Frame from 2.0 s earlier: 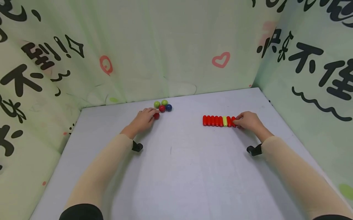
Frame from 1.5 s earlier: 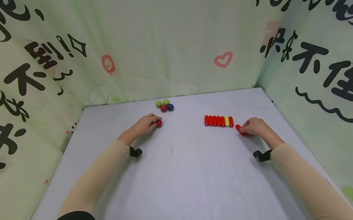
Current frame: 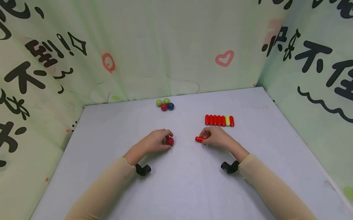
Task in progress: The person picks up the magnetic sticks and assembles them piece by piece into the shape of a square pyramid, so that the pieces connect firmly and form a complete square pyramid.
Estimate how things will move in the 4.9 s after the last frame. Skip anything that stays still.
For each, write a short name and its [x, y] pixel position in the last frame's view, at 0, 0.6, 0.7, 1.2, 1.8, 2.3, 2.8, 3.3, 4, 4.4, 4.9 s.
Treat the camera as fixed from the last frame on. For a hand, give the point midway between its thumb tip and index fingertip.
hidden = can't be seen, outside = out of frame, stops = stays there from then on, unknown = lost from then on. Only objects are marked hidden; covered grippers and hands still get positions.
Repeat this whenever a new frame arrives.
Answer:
red magnetic stick: [201, 139] [189, 143] [188, 144] [185, 144] stops
blue magnetic ball: [171, 106] [171, 106] [171, 106] [171, 106] [171, 106] [171, 106] [171, 106] [171, 106] [183, 115] [191, 124] [194, 136]
right hand: [206, 140] [195, 143] [193, 143] [190, 144] [189, 140] [188, 129] [183, 116] [180, 109] [186, 117] [192, 126] [196, 137]

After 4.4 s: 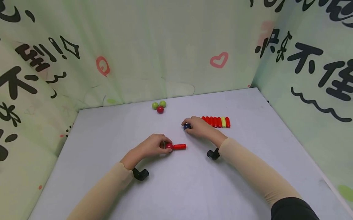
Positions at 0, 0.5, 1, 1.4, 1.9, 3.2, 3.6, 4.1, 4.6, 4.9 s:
red magnetic ball: [169, 147] [169, 146] [169, 146] [169, 146] hidden [164, 156] [163, 158] [168, 160] stops
red magnetic stick: [179, 147] [179, 146] [179, 146] [179, 145] [181, 145] [169, 149] stops
blue magnetic ball: [188, 126] [191, 138] [190, 142] [190, 143] [190, 143] [177, 139] [172, 139] stops
red magnetic stick: [228, 122] [228, 122] [228, 122] [228, 122] hidden [231, 123] [223, 122] [196, 132] [182, 138] [180, 139]
left hand: [177, 147] [177, 147] [176, 147] [177, 147] [183, 143] [181, 139] [176, 139] stops
right hand: [189, 128] [193, 139] [193, 143] [191, 142] [215, 126] [235, 122] [226, 123] [200, 133] [185, 138] [183, 139]

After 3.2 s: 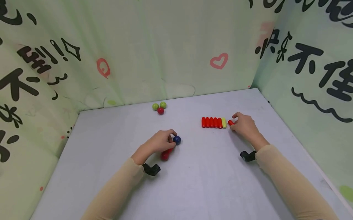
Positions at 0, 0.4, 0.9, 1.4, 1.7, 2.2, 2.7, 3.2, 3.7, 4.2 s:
red magnetic ball: [164, 156] [163, 158] [169, 160] stops
blue magnetic ball: [177, 140] [173, 140] [170, 140] [170, 140] [170, 140] [170, 140] [170, 140] stops
red magnetic stick: [231, 123] [224, 122] [197, 133] [182, 139] [180, 140] [180, 140] stops
left hand: [181, 139] [177, 140] [174, 140] [175, 140] [175, 140] [175, 140] [174, 140] [171, 141] stops
right hand: [236, 122] [226, 123] [200, 134] [186, 139] [183, 140] [183, 140] [183, 134] [183, 127] [174, 117] [175, 116]

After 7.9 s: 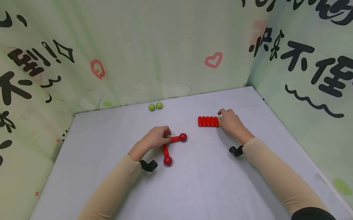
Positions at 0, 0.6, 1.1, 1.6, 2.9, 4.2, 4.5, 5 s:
red magnetic ball: [168, 161] [175, 159] [183, 153] stops
red magnetic stick: [166, 151] [166, 153] [172, 154] [173, 155] [173, 155] [173, 155] [173, 155] [176, 154]
blue magnetic ball: hidden [158, 149] [161, 155] [163, 156] [162, 157] [162, 158] [162, 158] [159, 153]
red magnetic stick: [175, 139] [166, 139] [161, 144] [162, 147] [162, 147] [161, 148] [161, 150] [160, 146]
red magnetic ball: [183, 137] [171, 133] [162, 136] [162, 137] [161, 138] [159, 138] [160, 141] [159, 138]
yellow-green magnetic stick: [220, 121] [222, 122] [212, 122] [183, 130] [170, 136] stops
left hand: [175, 137] [168, 139] [167, 141] [167, 137] [167, 137] [164, 137] [169, 142] [185, 153]
right hand: [223, 117] [227, 121] [215, 122] [186, 130] [175, 134] [222, 118] stops

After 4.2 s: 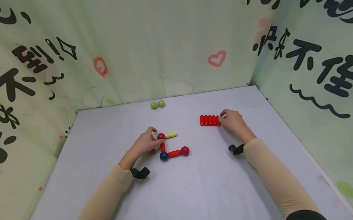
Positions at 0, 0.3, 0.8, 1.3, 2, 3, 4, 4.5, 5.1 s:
red magnetic ball: [185, 151] [185, 151] [185, 151] [178, 156] [171, 155] [170, 156] [169, 163] [169, 162] [174, 164]
red magnetic stick: [174, 153] [175, 153] [178, 153] [172, 154] [165, 149] [165, 150] [164, 154] [163, 156] [164, 160]
blue magnetic ball: [164, 156] [164, 157] [161, 151] [158, 146] [157, 139] [157, 139] hidden hidden hidden
red magnetic stick: [163, 147] [163, 149] [162, 144] [164, 138] [166, 134] [166, 135] [162, 139] [164, 139] [157, 148]
red magnetic ball: [161, 137] [162, 139] [161, 137] [169, 132] [173, 129] [174, 130] [168, 134] [168, 135] [162, 138]
yellow-green magnetic stick: [171, 135] [171, 135] [171, 135] [178, 135] [181, 135] [178, 133] [176, 140] [176, 140] [172, 141]
red magnetic stick: [218, 120] [218, 121] [222, 119] [217, 120] [198, 134] [178, 149] [177, 155] stops
left hand: [166, 136] [171, 140] [187, 152] [183, 156] [176, 154] [175, 155] [174, 154] [170, 146] [168, 153]
right hand: [225, 118] [224, 119] [224, 119] [220, 121] [202, 136] [182, 150] [188, 130] [182, 123] [174, 113]

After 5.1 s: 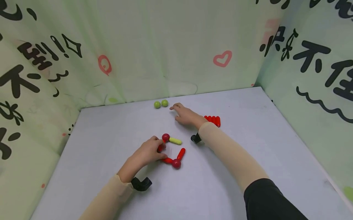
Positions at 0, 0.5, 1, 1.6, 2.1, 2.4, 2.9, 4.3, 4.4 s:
red magnetic ball: [176, 164] [178, 165] [182, 164] [184, 165] [184, 165] [184, 165] [185, 164] stops
red magnetic stick: [167, 160] [168, 163] [171, 164] [173, 165] stops
red magnetic stick: [161, 147] [160, 151] [161, 153] [161, 156] stops
green magnetic ball: [165, 103] [165, 103] [170, 108] [176, 116] [182, 125] [184, 130] [184, 137] [183, 141] [183, 141]
left hand: [172, 153] [170, 157] [172, 158] [177, 148] [180, 144] [180, 145] [180, 143] [184, 141] [184, 141]
right hand: [178, 113] [175, 107] [177, 108] [180, 118] [185, 126] [187, 131] [186, 137] [187, 141] [187, 141]

